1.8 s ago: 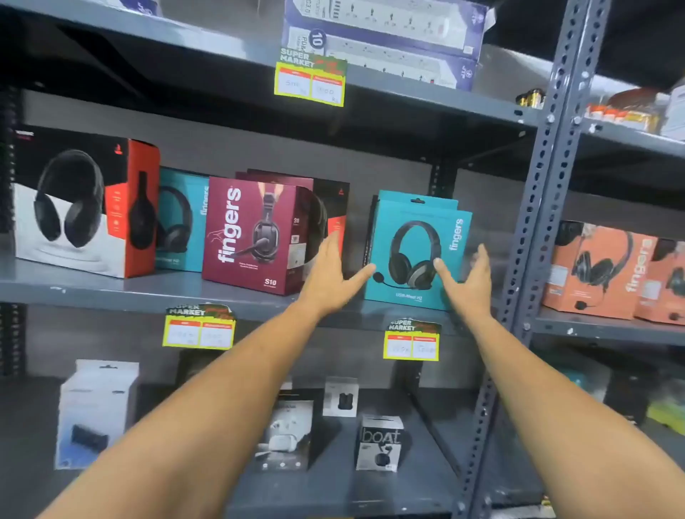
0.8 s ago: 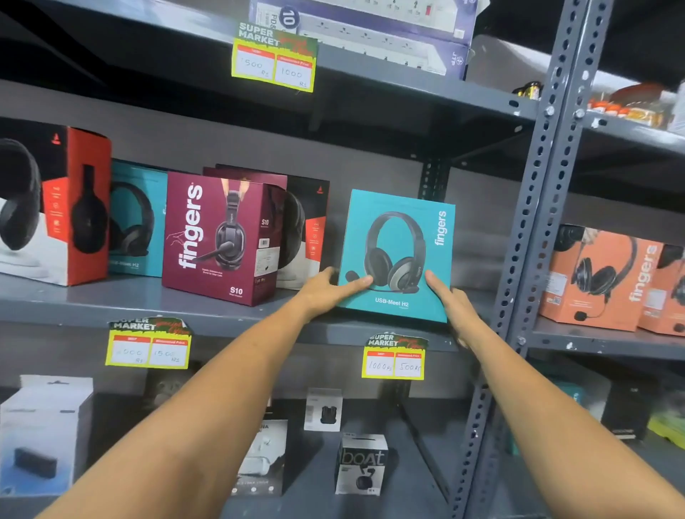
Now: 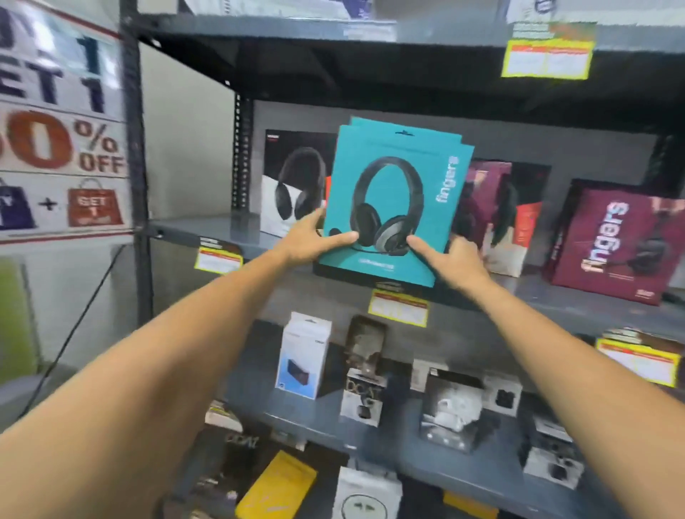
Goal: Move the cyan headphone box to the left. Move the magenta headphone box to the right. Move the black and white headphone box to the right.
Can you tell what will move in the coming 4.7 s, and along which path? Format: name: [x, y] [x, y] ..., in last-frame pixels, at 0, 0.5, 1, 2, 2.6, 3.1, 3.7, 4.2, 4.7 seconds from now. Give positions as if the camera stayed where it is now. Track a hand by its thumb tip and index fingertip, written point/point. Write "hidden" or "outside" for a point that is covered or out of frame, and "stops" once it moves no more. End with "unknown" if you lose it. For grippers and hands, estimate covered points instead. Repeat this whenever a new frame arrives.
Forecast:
cyan headphone box: [394, 203] [235, 178] [224, 185] [216, 184] stops
magenta headphone box: [479, 203] [479, 203] [479, 203] [479, 203] [438, 211] [453, 225] [626, 251] [644, 253] [644, 253]
left hand: [357, 236]/[343, 220] [194, 197]/[191, 188] [183, 209]/[172, 197] [415, 231]/[383, 220] [412, 215]/[395, 229] [430, 249]/[418, 234] [618, 275]/[575, 257] [555, 284]/[533, 280] [312, 248]/[306, 243]
right hand: [407, 238]/[414, 233] [231, 197]/[254, 203] [219, 207]/[241, 212] [445, 230]/[489, 230] [456, 226]/[463, 242] [471, 255]/[489, 263] [663, 286]/[668, 288] [585, 288]/[618, 301] [333, 224]/[359, 222]

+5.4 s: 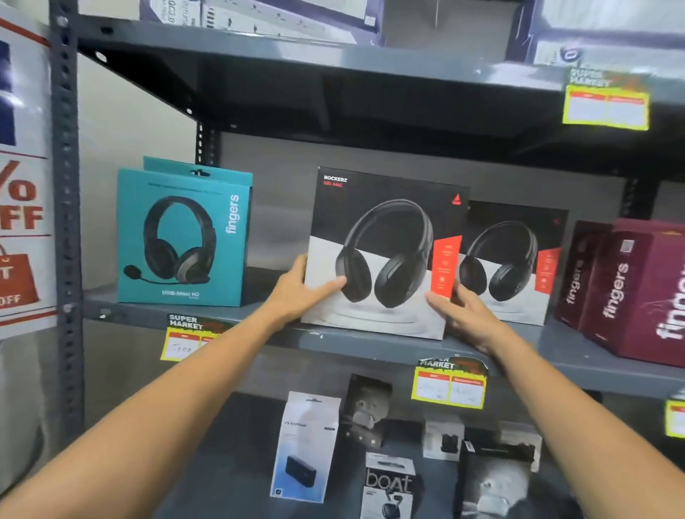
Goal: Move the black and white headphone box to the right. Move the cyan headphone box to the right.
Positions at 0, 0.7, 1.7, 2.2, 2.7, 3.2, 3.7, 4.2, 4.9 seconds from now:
cyan headphone box: [183, 235] [183, 235] [183, 235] [183, 235] [204, 239] [231, 243] [373, 259] [371, 259] [365, 259]
black and white headphone box: [385, 253] [414, 255] [538, 273] stops
left hand: [345, 283]/[322, 260] [382, 290]/[355, 266] [445, 310]/[419, 298] [260, 302]/[238, 292] [159, 245]/[151, 239] [184, 255]/[179, 238] [342, 274]/[335, 258] [349, 287]/[339, 273] [328, 315]/[291, 310]
right hand: [427, 295]/[425, 281] [465, 303]/[465, 292] [544, 343]/[567, 351] [307, 305]/[329, 307] [208, 264]/[232, 253] [236, 270]/[256, 256] [380, 272]/[399, 265] [379, 279]/[391, 275] [400, 328]/[412, 312]

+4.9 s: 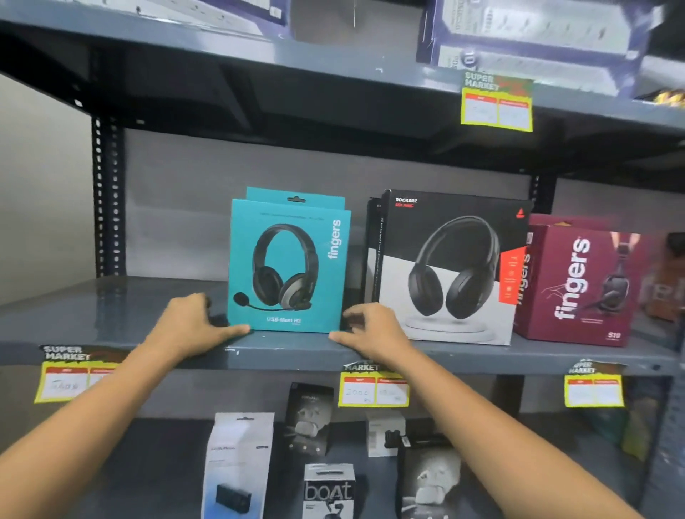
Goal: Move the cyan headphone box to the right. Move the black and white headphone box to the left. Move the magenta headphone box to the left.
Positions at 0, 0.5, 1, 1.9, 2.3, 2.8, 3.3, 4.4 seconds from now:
black and white headphone box: [452, 268] [452, 268] [445, 263] [442, 264] [439, 263] [432, 263] stops
left hand: [250, 327]/[207, 326] [438, 317]/[379, 282] [429, 305]/[393, 287] [424, 319]/[383, 290] [416, 315]/[382, 300] [516, 328]/[493, 328] [584, 315]/[513, 298] [576, 317]/[519, 300]
right hand: [327, 333]/[341, 314] [468, 326]/[524, 280] [471, 292]/[461, 289] [460, 325]/[458, 304] [458, 318]/[462, 309] [559, 328]/[589, 287] [618, 292]/[582, 291] [611, 300]/[589, 296]

